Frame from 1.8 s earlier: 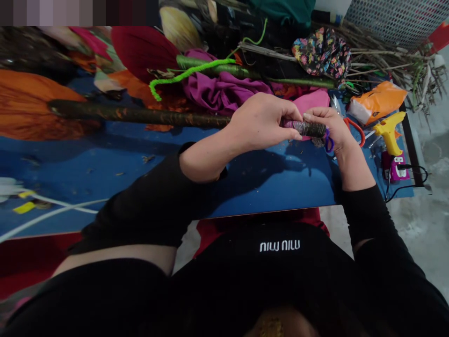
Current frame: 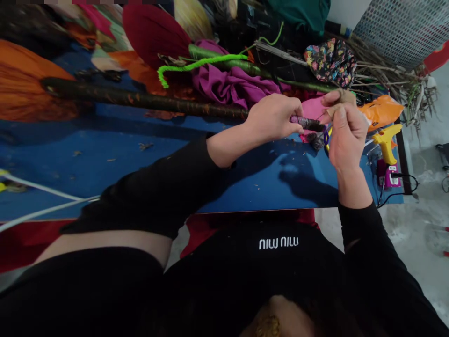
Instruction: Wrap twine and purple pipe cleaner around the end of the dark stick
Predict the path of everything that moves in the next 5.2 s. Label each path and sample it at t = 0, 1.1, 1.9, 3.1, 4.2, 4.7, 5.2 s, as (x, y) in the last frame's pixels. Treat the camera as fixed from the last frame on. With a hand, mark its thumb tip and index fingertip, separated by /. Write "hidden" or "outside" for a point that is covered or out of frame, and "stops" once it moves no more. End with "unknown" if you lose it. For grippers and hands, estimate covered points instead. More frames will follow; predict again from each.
long dark stick with orange fabric bulb: (158, 103) (165, 106) (150, 97) (139, 88) (78, 72) (94, 79) (105, 83)
small ball of grey twine: (316, 142) (310, 144) (320, 136) (322, 135) (326, 133) stops
left hand: (300, 128)/(301, 118) (302, 133)/(305, 118) (303, 116)/(304, 105) (300, 104)/(302, 91) (301, 103)/(303, 95) (299, 104)/(306, 95) (297, 114)/(303, 104)
right hand: (337, 106)/(319, 124) (315, 99)/(311, 121) (368, 87)/(354, 117) (426, 102)/(416, 107) (320, 113)/(319, 98) (340, 129)/(312, 139) (335, 116)/(317, 141)

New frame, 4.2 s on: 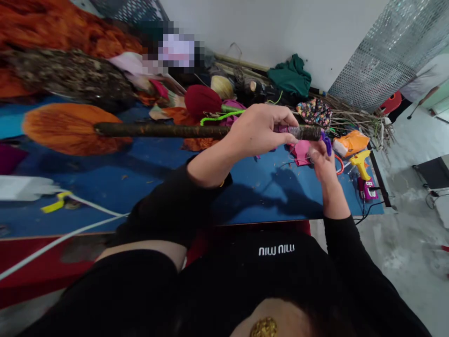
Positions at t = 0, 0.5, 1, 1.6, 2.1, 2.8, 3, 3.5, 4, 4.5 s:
left hand: (293, 140)/(295, 135) (292, 139)/(297, 134) (291, 145)/(295, 139) (292, 139)/(296, 134) (294, 141)/(299, 137) (295, 146)/(302, 142) (295, 147)/(306, 131) (296, 143)/(307, 135) (294, 139)/(305, 131) (294, 135)/(304, 126)
right hand: (307, 145)/(306, 134) (318, 155)/(302, 162) (315, 147)/(306, 163) (315, 149)/(304, 161) (326, 133)/(309, 146) (301, 111)/(302, 129) (299, 116)/(310, 136) (340, 122)/(341, 137) (312, 137)/(318, 144) (353, 145)/(338, 158)

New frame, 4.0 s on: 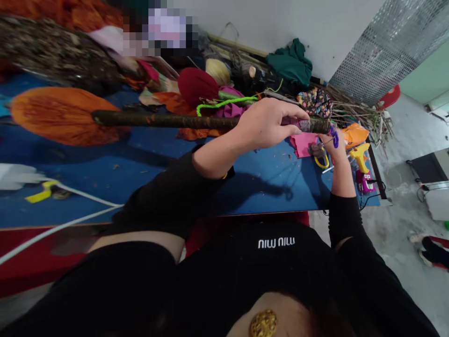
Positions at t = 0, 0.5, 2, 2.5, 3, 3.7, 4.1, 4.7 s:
long dark stick with orange fabric bulb: (170, 122) (168, 119) (165, 114) (184, 118) (180, 118) (184, 120) (183, 120) (177, 121)
small ball of grey twine: (315, 150) (315, 150) (308, 149) (298, 50) (250, 74) stops
left hand: (296, 130)/(307, 121) (296, 125)/(306, 116) (293, 119)/(308, 106) (300, 126)/(316, 119) (297, 124)/(311, 112) (296, 125)/(308, 116) (297, 124)/(303, 117) (295, 124)/(302, 117)
right hand: (312, 129)/(319, 136) (356, 137)/(339, 150) (310, 151)/(308, 140) (294, 74)/(298, 59) (321, 133)/(318, 133) (313, 152)/(301, 156) (335, 137)/(318, 151) (332, 156)/(318, 166)

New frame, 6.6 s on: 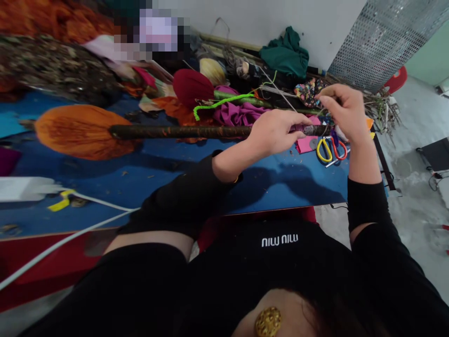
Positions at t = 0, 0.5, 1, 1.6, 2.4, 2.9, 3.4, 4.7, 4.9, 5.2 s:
long dark stick with orange fabric bulb: (181, 132) (168, 127) (154, 117) (149, 105) (164, 116) (165, 120) (164, 122) hidden hidden (173, 130)
left hand: (300, 133)/(311, 125) (294, 121)/(305, 110) (284, 106)/(300, 89) (284, 89)/(293, 77) (292, 106)/(296, 97) (290, 108)/(296, 98) (293, 111)/(299, 104) unknown
right hand: (314, 95)/(316, 102) (353, 131)/(358, 137) (306, 90)/(311, 87) (304, 112)/(296, 124) (306, 121)/(293, 136) (335, 114)/(313, 120) (334, 107)/(317, 118) (323, 95)/(313, 116) (321, 90)/(314, 114) (320, 85)/(318, 109)

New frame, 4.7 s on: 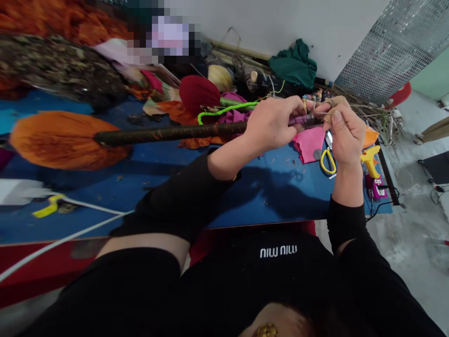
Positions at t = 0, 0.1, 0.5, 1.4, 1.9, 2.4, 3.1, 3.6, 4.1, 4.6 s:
long dark stick with orange fabric bulb: hidden hidden (176, 137) (168, 133) (173, 128) (168, 127) (173, 127) stops
right hand: (333, 110)/(320, 130) (332, 106)/(322, 127) (330, 101)/(326, 122) (355, 130)/(346, 143) (343, 91)/(338, 107) (312, 130)/(310, 121) (338, 129)/(320, 147) (317, 145)/(301, 158) (346, 142)/(326, 154) (330, 123)/(319, 136)

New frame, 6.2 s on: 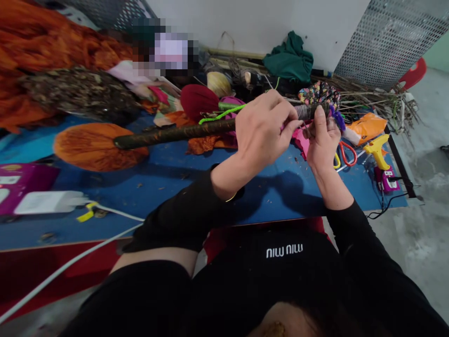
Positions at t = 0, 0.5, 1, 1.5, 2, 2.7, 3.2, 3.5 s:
left hand: (297, 117)/(294, 124) (296, 119)/(295, 131) (296, 119)/(292, 131) (289, 116)/(292, 131) (294, 123)/(297, 110) (287, 131)/(296, 110) (290, 128)/(296, 111) (294, 121)/(287, 123)

